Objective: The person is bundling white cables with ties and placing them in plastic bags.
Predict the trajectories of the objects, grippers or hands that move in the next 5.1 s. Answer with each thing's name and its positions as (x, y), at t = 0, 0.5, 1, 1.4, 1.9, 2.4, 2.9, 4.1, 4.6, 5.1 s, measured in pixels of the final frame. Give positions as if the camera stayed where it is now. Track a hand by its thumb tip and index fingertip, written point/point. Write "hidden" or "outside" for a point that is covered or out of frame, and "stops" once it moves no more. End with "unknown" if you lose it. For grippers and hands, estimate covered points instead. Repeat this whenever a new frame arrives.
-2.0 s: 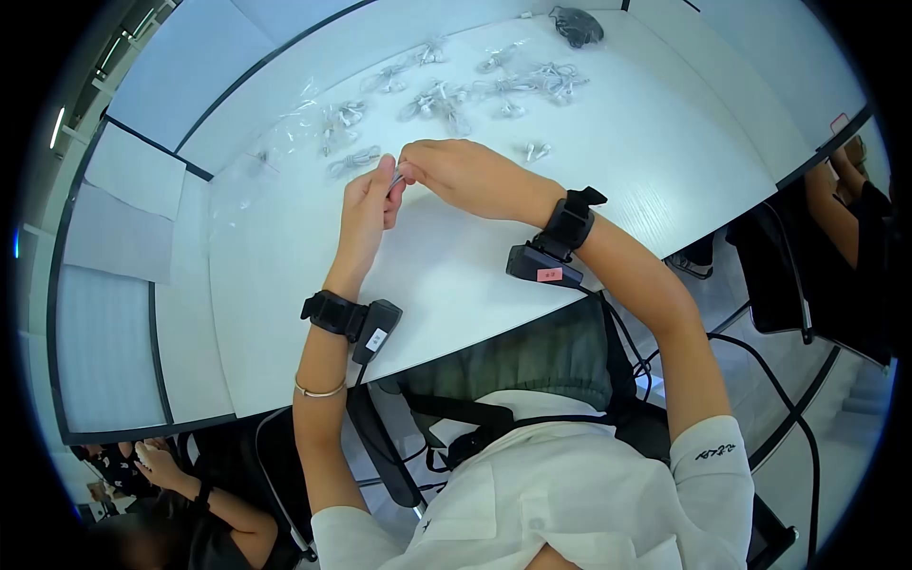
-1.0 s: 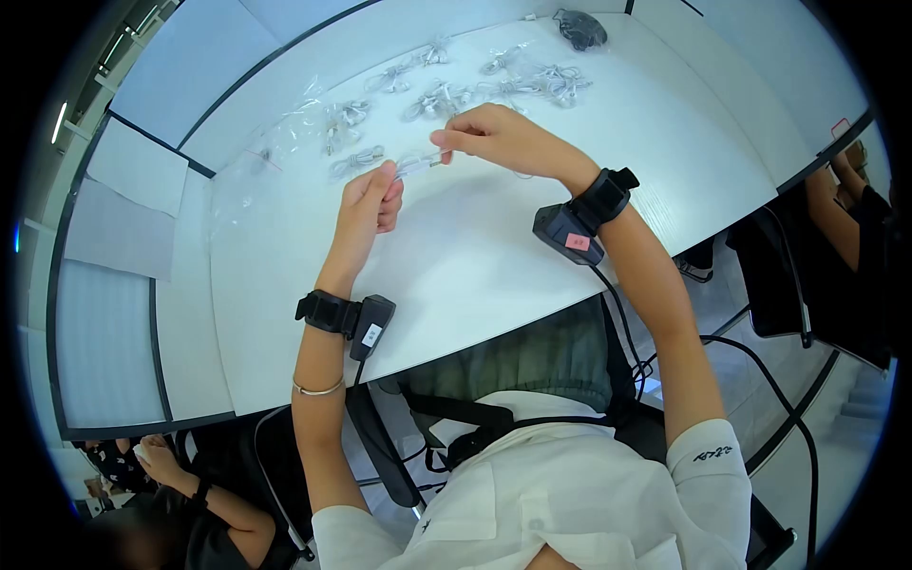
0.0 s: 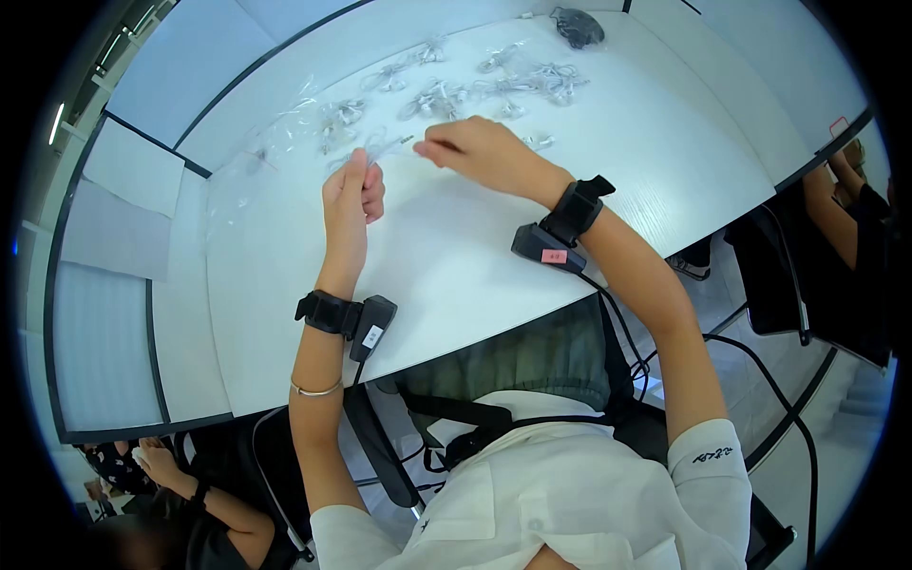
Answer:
white earphone cable: (373, 154) (424, 185) (400, 165) (396, 164) (431, 198) (430, 178) (403, 166) (389, 155) (395, 154) (385, 153)
left hand: (360, 148)/(365, 189) (412, 184)/(404, 212) (380, 155)/(376, 202) (386, 160)/(391, 191) (418, 182)/(427, 222) (417, 178)/(425, 214) (396, 162)/(409, 191) (382, 157)/(389, 158) (386, 157)/(393, 163) (375, 153)/(389, 151)
right hand: (420, 151)/(445, 162) (421, 149)/(433, 149) (419, 151)/(434, 168) (402, 197)/(413, 194) (419, 155)/(444, 167) (419, 147)/(445, 163) (407, 155)/(424, 168) (426, 142)/(412, 164) (414, 154)/(412, 156) (407, 182)/(413, 193)

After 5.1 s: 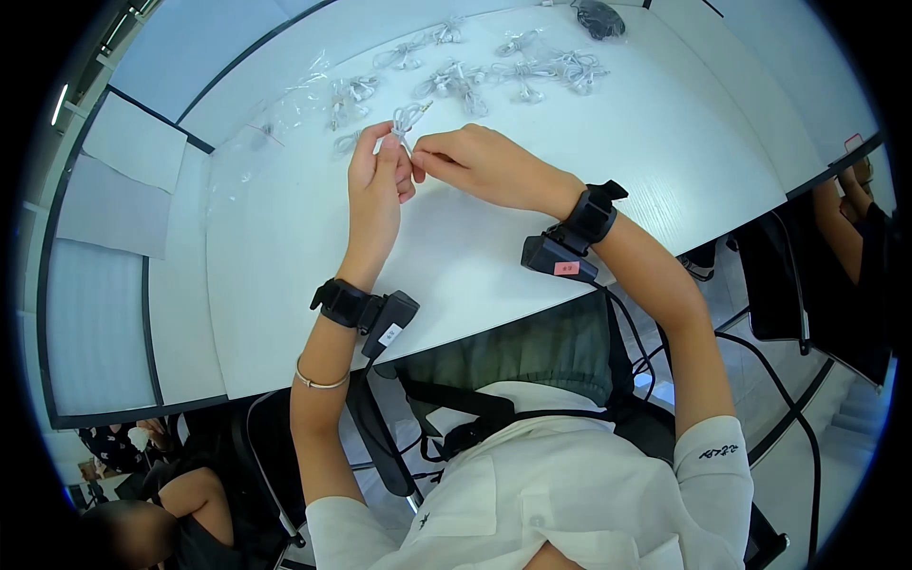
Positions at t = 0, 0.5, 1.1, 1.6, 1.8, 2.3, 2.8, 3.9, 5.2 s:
white earphone cable: (400, 130) (401, 129) (416, 136) (446, 168) (452, 170) (451, 167) (442, 173) (443, 167) (449, 169)
left hand: (390, 130)/(404, 129) (389, 130)/(405, 136) (407, 142)/(405, 147) (438, 167)/(437, 164) (443, 170)/(442, 167) (449, 173)/(439, 166) (436, 170)/(427, 169) (435, 168)/(430, 176) (441, 171)/(436, 175)
right hand: (423, 161)/(428, 174) (432, 152)/(443, 162) (432, 150)/(443, 154) (436, 130)/(460, 147) (434, 131)/(458, 149) (434, 129)/(466, 143) (447, 137)/(439, 125) (433, 143)/(429, 149) (447, 144)/(463, 162)

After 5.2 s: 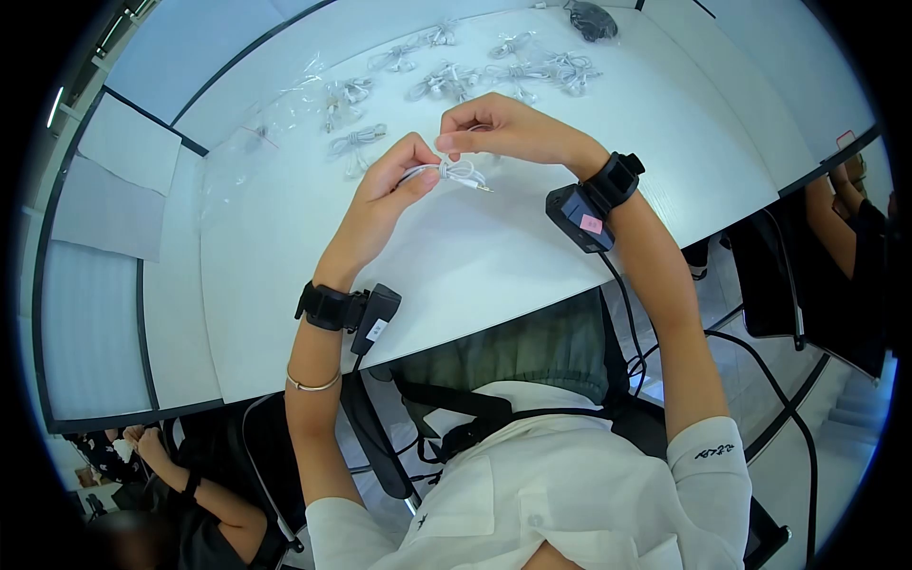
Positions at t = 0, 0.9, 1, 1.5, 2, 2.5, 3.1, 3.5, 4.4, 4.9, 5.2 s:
white earphone cable: (446, 170) (431, 151) (421, 143) (397, 132) (400, 133) (365, 134) (326, 131) (363, 131) (388, 131) (392, 133) (401, 132)
left hand: (438, 171)/(433, 175) (419, 153)/(425, 144) (411, 145)/(418, 139) (386, 130)/(390, 128) (389, 129)/(400, 131) (359, 128)/(367, 132) (323, 131)/(333, 134) (355, 127)/(367, 136) (381, 129)/(389, 140) (386, 132)/(390, 140) (392, 136)/(393, 142)
right hand: (444, 144)/(459, 162) (433, 139)/(441, 171) (428, 139)/(435, 173) (414, 154)/(415, 149) (416, 146)/(417, 170) (421, 163)/(414, 178) (459, 142)/(472, 169) (454, 112)/(449, 106) (405, 159)/(408, 153) (413, 152)/(411, 158) (417, 139)/(414, 151)

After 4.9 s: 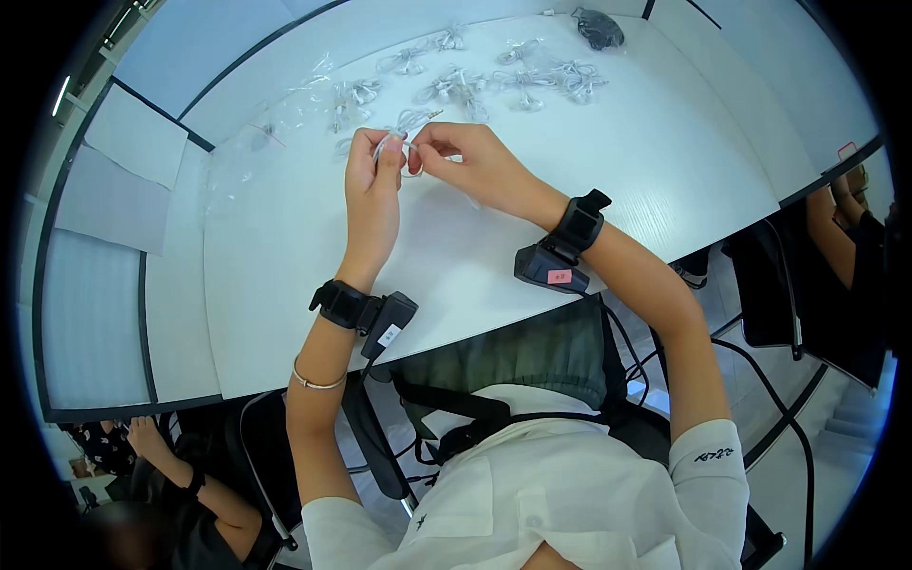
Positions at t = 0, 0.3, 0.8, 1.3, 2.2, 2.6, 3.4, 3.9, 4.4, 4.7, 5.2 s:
white earphone cable: (400, 135) (409, 134) (402, 138) (411, 141) (444, 166) (455, 185) (447, 167) (447, 165) (444, 164) (437, 161) (405, 139)
left hand: (394, 134)/(398, 142) (401, 138)/(401, 144) (400, 141)/(398, 149) (403, 146)/(410, 142) (435, 177)/(432, 175) (456, 195)/(457, 194) (448, 175)/(435, 153) (450, 175)/(443, 160) (449, 172)/(437, 165) (442, 169)/(428, 163) (413, 147)/(400, 142)
right hand: (421, 154)/(419, 160) (425, 142)/(421, 154) (417, 157)/(415, 170) (428, 155)/(422, 167) (431, 144)/(465, 166) (433, 153)/(469, 174) (439, 150)/(465, 180) (444, 154)/(456, 183) (446, 152)/(439, 180) (466, 173)/(463, 180) (442, 152)/(431, 154)

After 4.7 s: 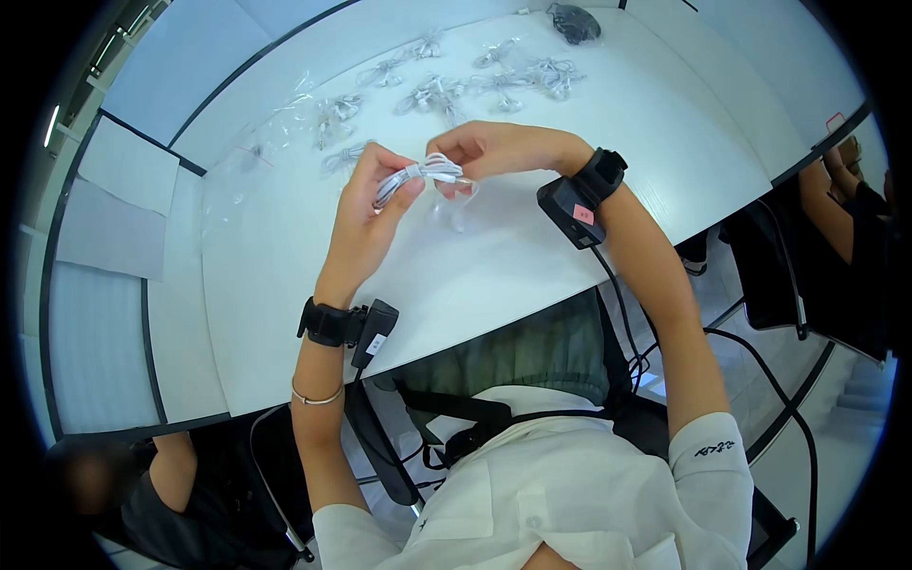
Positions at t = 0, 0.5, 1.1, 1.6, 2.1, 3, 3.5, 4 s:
white earphone cable: (416, 171) (384, 152) (338, 146) (379, 148) (346, 146) (354, 145) (388, 151) (411, 178)
left hand: (420, 180)/(407, 174) (390, 160)/(379, 156) (346, 146)/(338, 150) (387, 154)/(376, 152) (353, 146)/(341, 150) (346, 148)/(376, 148) (380, 152)/(400, 162) (412, 182)/(422, 187)
right hand: (445, 181)/(444, 188) (421, 162)/(412, 164) (414, 202)/(409, 207) (395, 180)/(376, 164) (388, 166)/(391, 185) (397, 189)/(404, 202) (400, 195)/(411, 199) (409, 159)/(435, 183)

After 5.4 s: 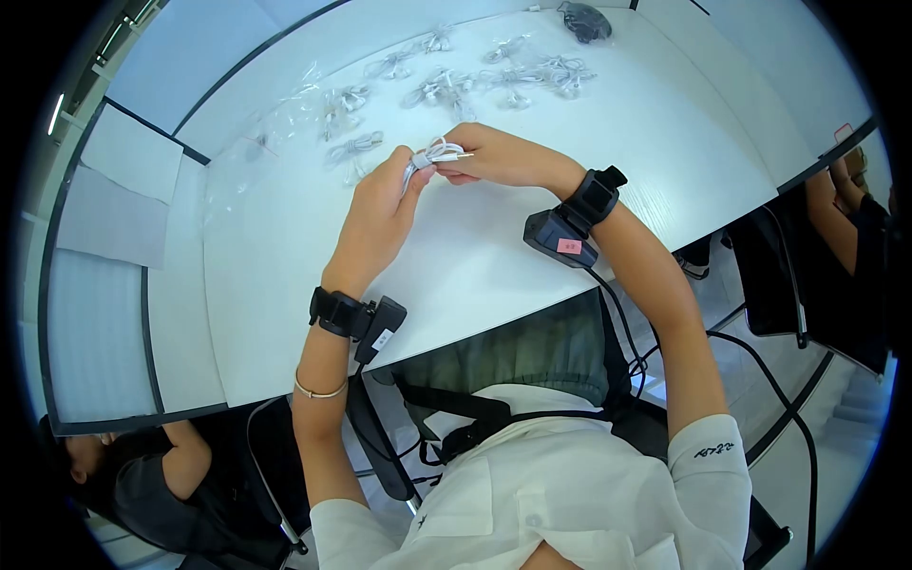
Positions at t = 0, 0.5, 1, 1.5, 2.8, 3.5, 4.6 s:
white earphone cable: (422, 160) (405, 151) (413, 153) (421, 143) (422, 156) (409, 140) (402, 144)
left hand: (429, 170)/(410, 176) (411, 154)/(394, 154) (418, 159)/(406, 159) (392, 143)/(424, 167) (414, 169)/(432, 180) (397, 140)/(416, 162) (391, 145)/(394, 174)
right hand: (432, 165)/(450, 177) (420, 166)/(444, 184) (411, 155)/(424, 166) (419, 139)/(428, 158) (415, 161)/(430, 175) (424, 148)/(435, 156) (413, 152)/(421, 157)

